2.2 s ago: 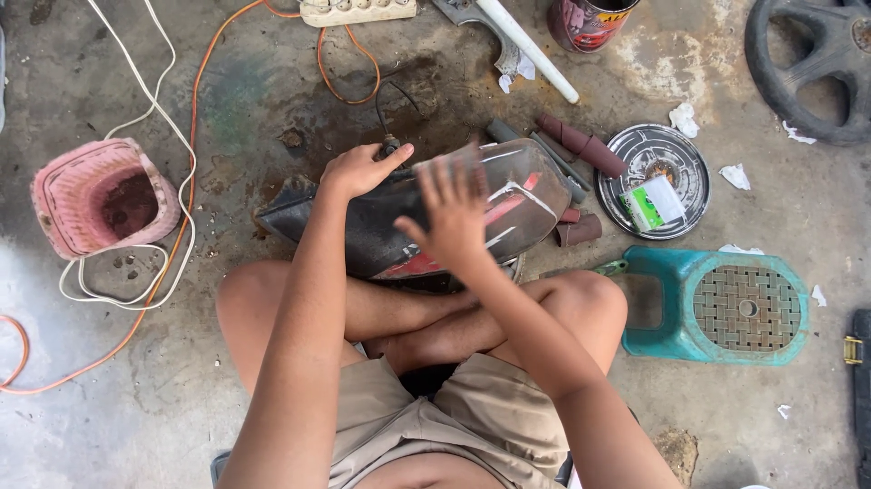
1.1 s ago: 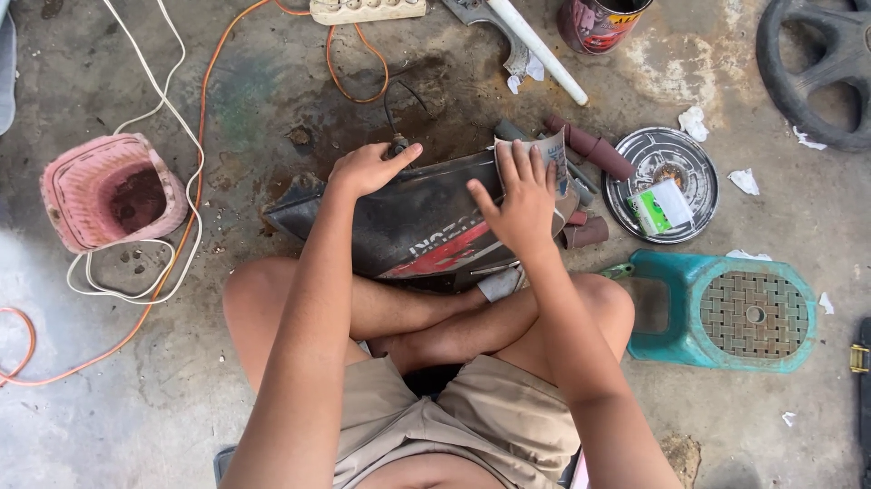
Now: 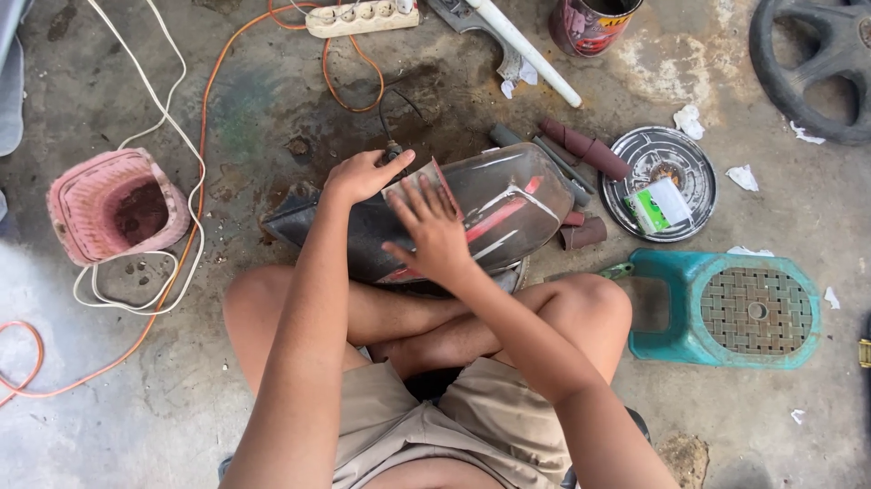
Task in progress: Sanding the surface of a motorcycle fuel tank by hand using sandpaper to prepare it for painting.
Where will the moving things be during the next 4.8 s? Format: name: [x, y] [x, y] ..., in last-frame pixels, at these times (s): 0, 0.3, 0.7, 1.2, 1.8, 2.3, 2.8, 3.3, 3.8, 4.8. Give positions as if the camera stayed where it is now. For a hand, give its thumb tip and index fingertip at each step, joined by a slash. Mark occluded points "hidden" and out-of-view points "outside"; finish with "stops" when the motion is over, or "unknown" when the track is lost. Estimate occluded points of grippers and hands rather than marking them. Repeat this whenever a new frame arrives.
sheet of sandpaper: [422, 193] [522, 163] [441, 188] [422, 203] [424, 201] [474, 173] [509, 167] [504, 167] [482, 170] [431, 201]
right hand: [385, 248]/[389, 192] [457, 188]/[493, 144] [393, 238]/[408, 186] [379, 257]/[391, 200] [375, 259]/[392, 195] [410, 223]/[443, 164] [438, 205]/[477, 155] [441, 197]/[473, 153] [423, 210]/[452, 161] [381, 256]/[397, 197]

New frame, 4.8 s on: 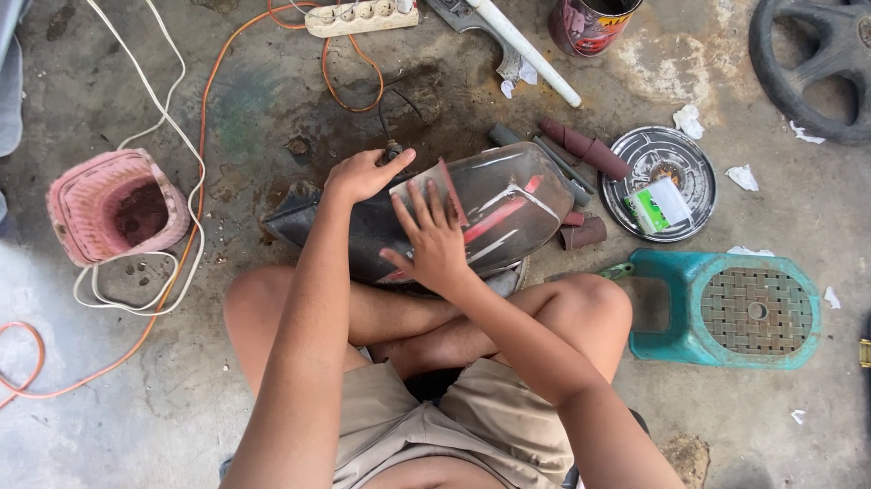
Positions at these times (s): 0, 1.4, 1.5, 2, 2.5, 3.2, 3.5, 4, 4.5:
sheet of sandpaper: [429, 197] [489, 163] [514, 158] [472, 166] [438, 183] [506, 161] [426, 190] [442, 179] [502, 165]
right hand: [379, 253]/[394, 194] [429, 198]/[457, 152] [449, 183]/[482, 142] [419, 208]/[440, 159] [388, 236]/[403, 181] [443, 190]/[473, 146] [377, 248]/[391, 189] [388, 243]/[409, 178] [427, 202]/[466, 148]

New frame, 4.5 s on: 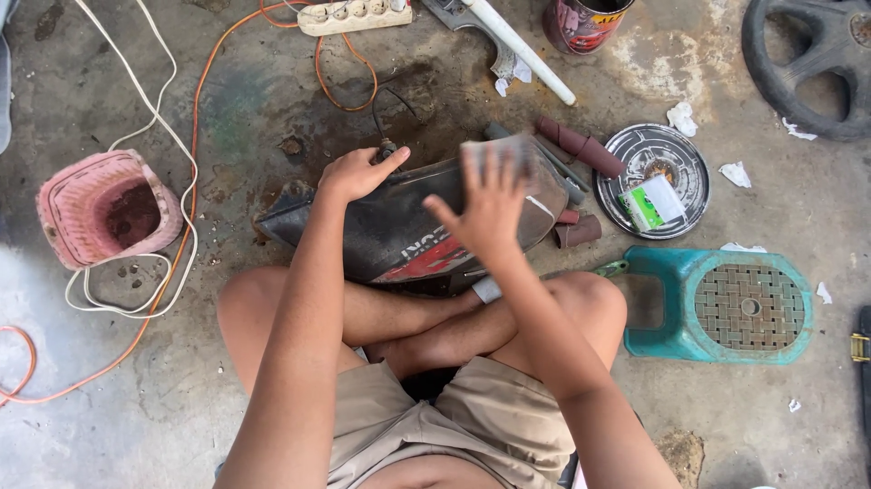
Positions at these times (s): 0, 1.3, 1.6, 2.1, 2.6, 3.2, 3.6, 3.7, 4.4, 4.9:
sheet of sandpaper: [498, 164] [472, 170] [461, 169] [417, 193] [445, 174] [449, 175] [508, 160] [501, 164] [449, 177] [507, 162]
right hand: [423, 202]/[462, 147] [408, 212]/[439, 158] [404, 213]/[429, 163] [371, 257]/[382, 197] [390, 231]/[410, 174] [388, 227]/[417, 169] [445, 185]/[476, 143] [429, 197]/[469, 150] [390, 230]/[417, 170] [438, 190]/[476, 147]

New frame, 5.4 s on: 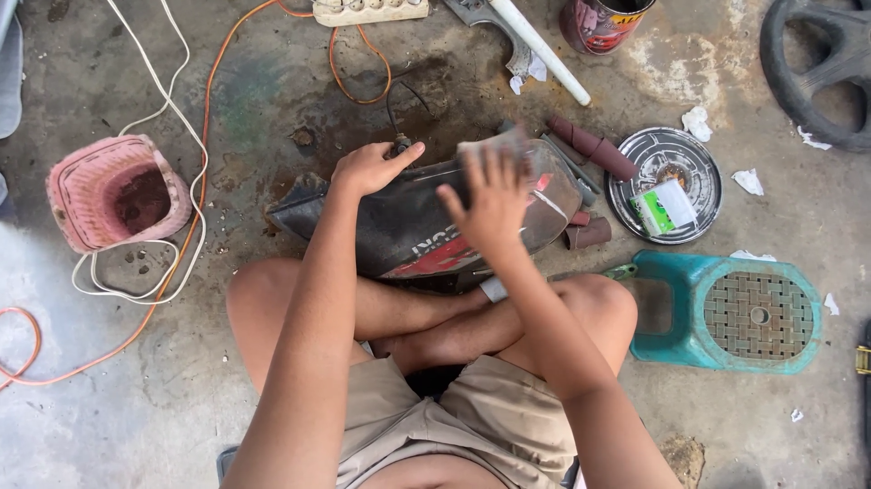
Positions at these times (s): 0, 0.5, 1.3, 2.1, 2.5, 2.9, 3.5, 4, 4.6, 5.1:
sheet of sandpaper: [493, 162] [437, 188] [526, 156] [467, 172] [522, 159] [446, 183] [433, 192] [461, 174] [536, 140] [471, 198]
right hand: [437, 192]/[465, 151] [387, 243]/[404, 186] [465, 179]/[497, 140] [408, 221]/[440, 166] [451, 191]/[485, 149] [393, 239]/[415, 179] [450, 186]/[487, 144] [406, 236]/[424, 178] [475, 215]/[497, 141] [419, 260]/[436, 194]

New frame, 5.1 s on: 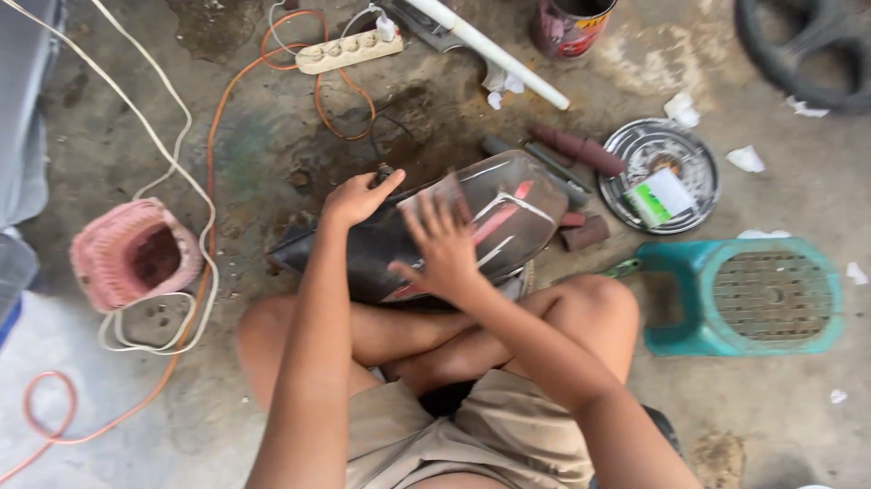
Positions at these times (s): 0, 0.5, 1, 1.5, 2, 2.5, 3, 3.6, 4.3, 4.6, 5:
sheet of sandpaper: [435, 209] [425, 223] [431, 217] [453, 196] [453, 196] [433, 220] [439, 210] [463, 188] [461, 193] [449, 201] [467, 184]
right hand: [390, 272]/[402, 207] [378, 273]/[394, 217] [385, 261]/[404, 208] [405, 228]/[427, 180] [401, 233]/[428, 184] [385, 262]/[404, 209] [393, 249]/[411, 198] [411, 222]/[441, 175] [411, 225]/[439, 179] [402, 239]/[428, 188] [414, 213]/[444, 169]

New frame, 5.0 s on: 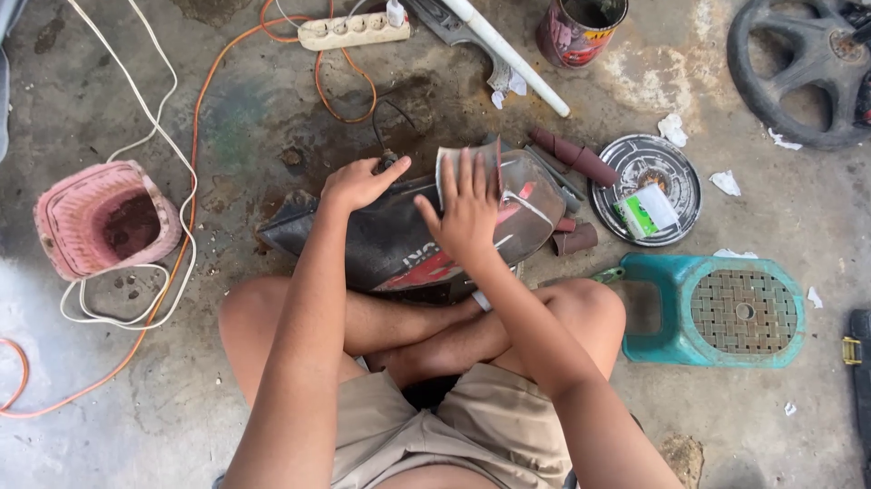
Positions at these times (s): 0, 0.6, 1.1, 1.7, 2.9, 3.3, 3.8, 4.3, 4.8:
sheet of sandpaper: [470, 173] [441, 203] [462, 181] [433, 210] [475, 185] [485, 177] [467, 186] [434, 196] [420, 212]
right hand: [415, 200]/[447, 156] [391, 246]/[416, 190] [411, 214]/[439, 166] [384, 260]/[407, 199] [424, 213]/[453, 174] [437, 195]/[460, 163] [420, 209]/[445, 170] [386, 241]/[407, 190] [370, 258]/[391, 202]

